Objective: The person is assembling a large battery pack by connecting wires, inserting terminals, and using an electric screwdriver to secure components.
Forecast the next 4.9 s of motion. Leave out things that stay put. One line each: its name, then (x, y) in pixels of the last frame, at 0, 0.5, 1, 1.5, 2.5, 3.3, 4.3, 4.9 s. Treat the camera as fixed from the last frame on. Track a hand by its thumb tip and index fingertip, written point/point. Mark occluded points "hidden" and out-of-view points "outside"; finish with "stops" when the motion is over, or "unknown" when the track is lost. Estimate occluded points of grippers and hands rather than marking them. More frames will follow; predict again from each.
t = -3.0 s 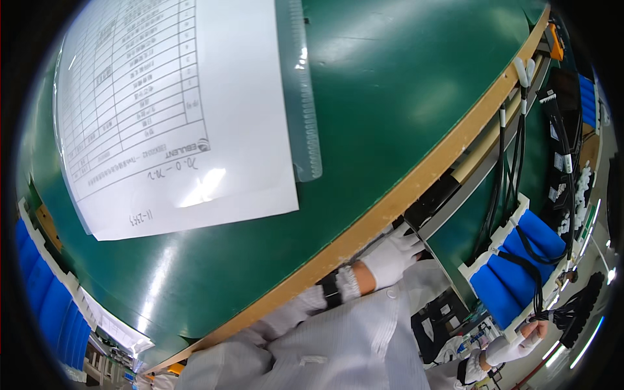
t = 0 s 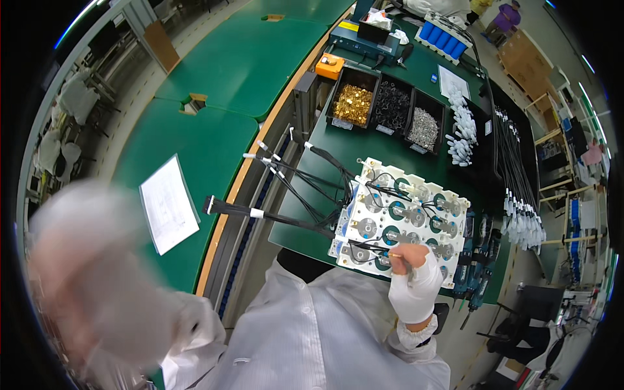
black wire harness with wide connector: (336, 236) (357, 245) (364, 258) (370, 252) (368, 249) (363, 245) (365, 242) (356, 249)
right hand: (396, 256)/(398, 249) (390, 305)/(396, 304) (381, 276)/(388, 263) (367, 286)/(370, 275) (365, 287)/(365, 270) (364, 283)/(367, 267) (360, 279)/(363, 268) (363, 286)/(368, 268)

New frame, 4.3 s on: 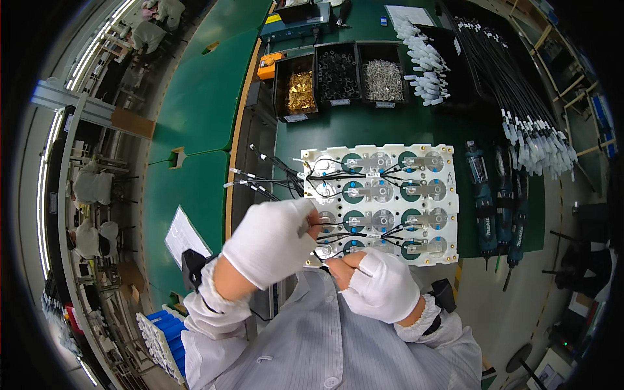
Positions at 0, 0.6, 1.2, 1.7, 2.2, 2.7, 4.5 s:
battery pack with blue cells and white frame: (381, 204) (381, 204) (381, 204) (381, 204) (381, 204) (381, 204) (347, 193)
black wire harness with wide connector: (332, 237) (326, 246) (321, 242) (307, 243) (317, 239) (311, 244) (322, 217)
left hand: (309, 226)/(305, 220) (310, 243)/(310, 242) (300, 244)/(294, 243) (319, 272)/(323, 257) (315, 261)/(311, 255) (323, 268)/(320, 264) (300, 129)/(294, 135)
right hand: (340, 275)/(333, 265) (347, 281)/(336, 264) (344, 273)/(338, 256) (341, 258)/(336, 254) (353, 255)/(348, 244) (337, 271)/(324, 261) (323, 259)/(324, 252)

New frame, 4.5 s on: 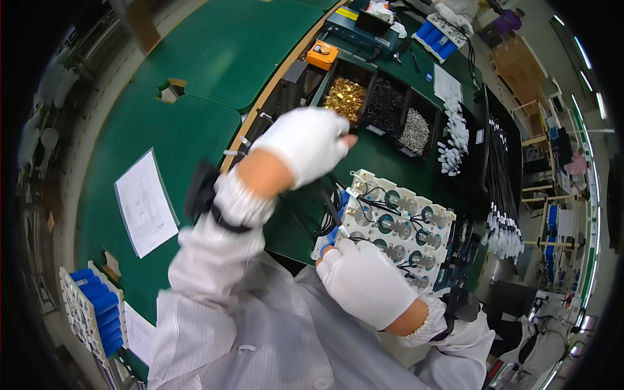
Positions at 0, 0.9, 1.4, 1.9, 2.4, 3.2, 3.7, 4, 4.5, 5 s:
battery pack with blue cells and white frame: (395, 227) (395, 229) (425, 240) stops
black wire harness with wide connector: (347, 236) (332, 250) (339, 246) stops
black branched wire harness with white plugs: (359, 197) (359, 197) (359, 197) (363, 205) (360, 202) (366, 209) (364, 207) (359, 197) (350, 202) (350, 202)
left hand: (348, 141)/(332, 141) (315, 246)/(316, 240) (329, 220)/(328, 209) (352, 201)/(353, 192) (342, 193)/(344, 192) (334, 207)/(350, 207) (351, 200)/(348, 201) (350, 179)/(345, 178) (315, 103)/(311, 99) (337, 102)/(339, 99)
right hand: (334, 275)/(336, 268) (329, 273)/(338, 271) (369, 235)/(392, 229) (362, 230)/(369, 229) (374, 223)/(374, 220) (366, 229)/(367, 225) (364, 227)/(373, 210) (358, 230)/(355, 218) (367, 246)/(367, 228) (339, 249)/(339, 242)

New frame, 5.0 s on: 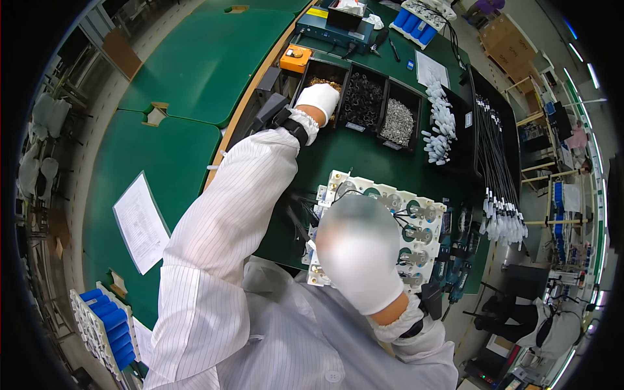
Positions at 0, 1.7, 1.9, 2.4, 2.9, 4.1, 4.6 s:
battery pack with blue cells and white frame: (408, 232) (408, 232) (408, 232) (408, 232) (408, 232) (408, 232) (375, 220)
small gold terminal: hidden (367, 247) (355, 251) (350, 250) hidden (342, 258) hidden
left hand: (322, 104)/(324, 101) (344, 224)/(342, 219) (345, 249)/(346, 241) (347, 241)/(346, 239) (346, 263)/(347, 263) (322, 263)/(337, 257) (298, 254)/(303, 255)
right hand: (326, 250)/(325, 244) (368, 254)/(379, 245) (361, 256)/(372, 250) (359, 255)/(365, 249) (360, 278)/(352, 265) (348, 268)/(351, 260) (337, 252)/(335, 247)

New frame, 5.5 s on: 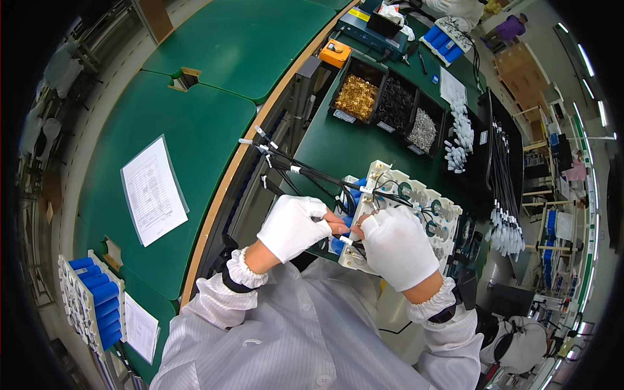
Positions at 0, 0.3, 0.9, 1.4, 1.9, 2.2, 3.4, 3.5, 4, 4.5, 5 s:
battery pack with blue cells and white frame: (408, 204) (414, 208) (405, 208) (402, 206) (431, 223) (428, 228) (403, 237) stops
black branched wire harness with white plugs: (373, 192) (373, 192) (373, 192) (373, 192) (371, 181) (367, 181) (377, 188) (377, 188) (377, 188) (365, 182) (374, 183)
left hand: (342, 230)/(338, 223) (340, 229)/(337, 221) (337, 225)/(335, 220) (336, 213)/(335, 205) (350, 203)/(348, 195) (349, 201)/(345, 196) (348, 218)/(345, 216) (350, 194)/(350, 180) (370, 199)/(376, 195) (356, 179)/(370, 180) (348, 178)/(347, 173)
right hand: (363, 233)/(369, 231) (363, 229)/(366, 228) (353, 230)/(370, 232) (354, 228)/(373, 227) (364, 202)/(373, 199) (364, 198)/(372, 197) (368, 231)/(367, 219) (378, 212)/(381, 204) (389, 198)/(390, 190) (373, 204)/(373, 199) (370, 212)/(366, 200)

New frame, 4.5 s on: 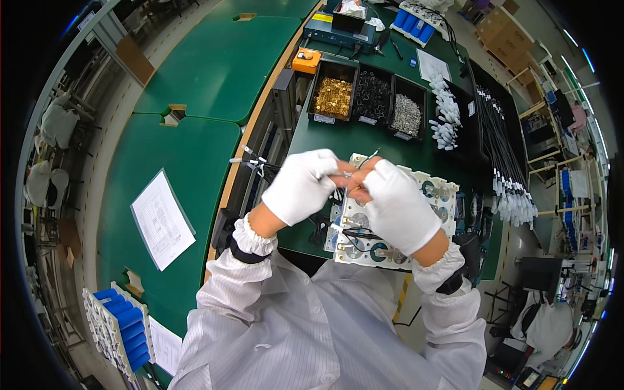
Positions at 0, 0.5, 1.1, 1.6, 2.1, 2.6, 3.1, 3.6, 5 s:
black branched wire harness with white plugs: (343, 177) (354, 177) (340, 177) (352, 189) (342, 185) (353, 183) stops
left hand: (338, 177)/(351, 175) (332, 177)/(330, 173) (331, 172)/(329, 170) (327, 184)/(327, 186) (329, 185)/(328, 186) (339, 166)/(337, 166) (339, 160)/(338, 157) (336, 148)/(343, 146) (344, 184)/(341, 173)
right hand: (356, 198)/(354, 192) (358, 205)/(352, 195) (344, 200)/(353, 194) (356, 177)/(360, 169) (355, 174)/(358, 169) (358, 175)/(359, 169) (355, 172)/(359, 167) (358, 155)/(354, 144) (359, 177)/(359, 172)

